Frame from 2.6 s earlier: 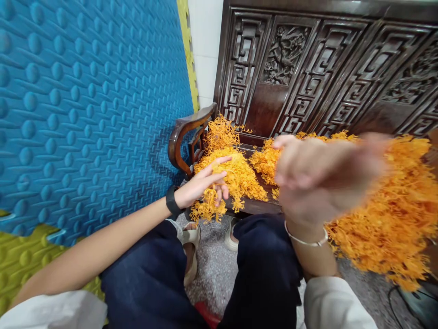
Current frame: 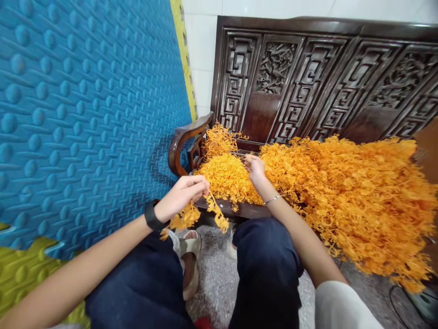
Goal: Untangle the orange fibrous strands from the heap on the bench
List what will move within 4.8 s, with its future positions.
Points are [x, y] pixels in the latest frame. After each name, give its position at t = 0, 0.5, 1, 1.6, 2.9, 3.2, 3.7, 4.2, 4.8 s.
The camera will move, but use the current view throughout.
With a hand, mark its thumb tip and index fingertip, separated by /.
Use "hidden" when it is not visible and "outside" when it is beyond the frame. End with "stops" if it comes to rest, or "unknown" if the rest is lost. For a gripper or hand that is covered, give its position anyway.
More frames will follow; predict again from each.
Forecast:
orange fibrous sprig: [195, 212] [209, 207] [202, 207] [199, 207] [210, 194] [201, 216] [203, 198] [208, 195] [194, 222]
left hand: [211, 184]/[205, 194] [214, 174]/[215, 179] [205, 170]/[205, 171] [199, 161]/[198, 162] [211, 175]/[215, 178] [209, 181]/[212, 184] [208, 180]/[206, 188] [209, 170]/[209, 177] [200, 182]/[203, 190]
right hand: [250, 148]/[253, 151] [229, 153]/[230, 153] [210, 155]/[210, 159] [199, 182]/[201, 185] [213, 161]/[221, 155] [233, 149]/[238, 148] [203, 183]/[206, 176] [206, 162]/[212, 164] [251, 152]/[255, 154]

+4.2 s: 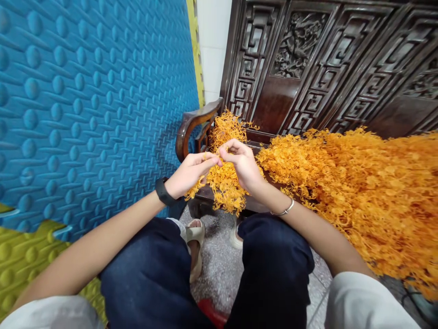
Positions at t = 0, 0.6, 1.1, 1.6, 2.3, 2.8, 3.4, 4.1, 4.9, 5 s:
orange fibrous sprig: [220, 186] [205, 214] [205, 188] [202, 198] [212, 187] [200, 195] [200, 204] [205, 193] [205, 190] [200, 190]
left hand: [222, 159]/[222, 167] [213, 172]/[214, 181] [217, 165]/[219, 175] [213, 166]/[213, 171] [222, 172]/[215, 157] [217, 170]/[211, 179] [211, 174]/[204, 186] [212, 166]/[208, 175] [215, 176]/[203, 169] [216, 175]/[208, 170]
right hand: [219, 151]/[225, 154] [264, 143]/[269, 146] [237, 148]/[240, 147] [207, 188]/[206, 177] [212, 158]/[220, 158] [211, 164]/[216, 164] [255, 143]/[260, 143] [230, 148]/[230, 146] [210, 170]/[212, 173] [212, 168]/[213, 171]

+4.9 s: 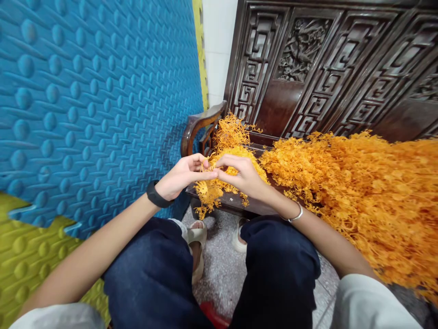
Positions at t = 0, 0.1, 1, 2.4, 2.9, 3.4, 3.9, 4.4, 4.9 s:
orange fibrous sprig: [208, 191] [204, 191] [211, 190] [191, 187] [210, 186] [202, 187] [212, 193] [208, 183] [195, 194]
left hand: [218, 177]/[207, 170] [219, 176]/[211, 171] [217, 171]/[212, 179] [210, 167]/[204, 166] [215, 167]/[209, 169] [221, 171]/[217, 169] [221, 174]/[215, 179] [223, 167]/[216, 175] [212, 164]/[206, 171]
right hand: [214, 171]/[215, 174] [215, 169]/[216, 172] [211, 163]/[218, 167] [221, 159]/[216, 157] [220, 168]/[216, 171] [219, 163]/[222, 162] [223, 160]/[228, 163] [226, 153]/[229, 155] [252, 153]/[252, 153]

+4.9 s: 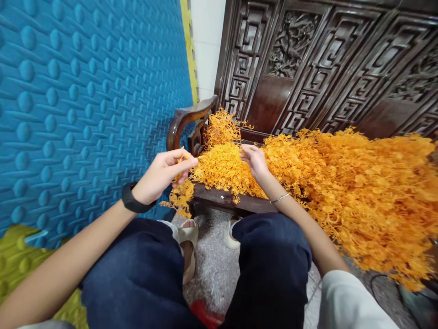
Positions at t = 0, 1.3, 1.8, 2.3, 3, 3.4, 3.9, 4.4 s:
orange fibrous sprig: [181, 194] [190, 183] [191, 179] [198, 177] [185, 189] [194, 179] [189, 189] [190, 183]
left hand: [199, 162]/[193, 168] [201, 152]/[195, 152] [208, 156]/[202, 155] [213, 147]/[208, 148] [205, 150]/[208, 149] [202, 155]/[205, 146] [202, 148]/[204, 135] [204, 150]/[201, 134]
right hand: [243, 150]/[243, 149] [199, 155]/[200, 147] [204, 151]/[209, 156] [214, 143]/[215, 144] [243, 143]/[242, 145] [233, 147]/[235, 139] [210, 160]/[216, 151] [214, 146]/[215, 146]

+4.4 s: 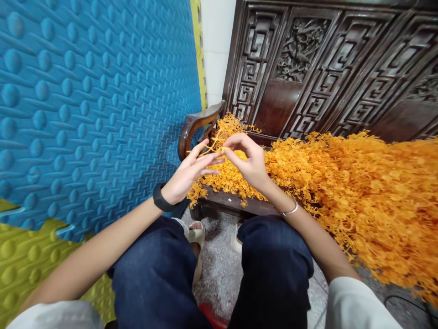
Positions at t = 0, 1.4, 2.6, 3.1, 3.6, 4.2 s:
orange fibrous sprig: [200, 185] [224, 214] [227, 210] [227, 210] [227, 210] [213, 205]
left hand: [214, 154]/[211, 138] [251, 177]/[239, 173] unknown
right hand: [224, 150]/[224, 150] [248, 159]/[249, 156] [250, 155]/[253, 154] [248, 154]/[251, 153] [238, 163]/[238, 161] [230, 162]/[235, 162]

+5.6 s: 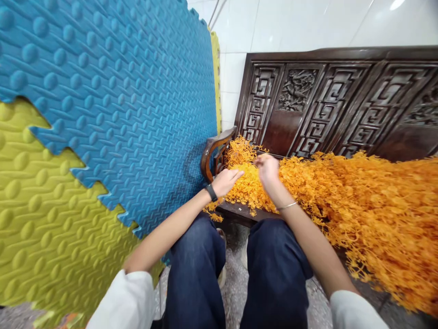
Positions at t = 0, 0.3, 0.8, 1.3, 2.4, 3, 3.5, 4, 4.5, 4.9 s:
orange fibrous sprig: [215, 207] [216, 206] [221, 205] [223, 199] [230, 194] [232, 204] [242, 195] [234, 203] [232, 188] [227, 183]
left hand: [243, 174]/[233, 184] [241, 187]/[232, 191] [233, 181]/[230, 174] [228, 164]/[241, 162] [241, 176]/[238, 177] [246, 185]/[242, 184] [245, 174]/[239, 180] [238, 184]/[235, 191] [232, 173]/[232, 177] [227, 168]/[226, 170]
right hand: [261, 156]/[265, 160] [262, 162]/[263, 163] [253, 167]/[252, 161] [229, 190]/[231, 189] [234, 182]/[240, 176] [239, 180]/[242, 179] [239, 165]/[243, 171] [259, 156]/[262, 162] [251, 166]/[252, 160] [234, 185]/[236, 178]

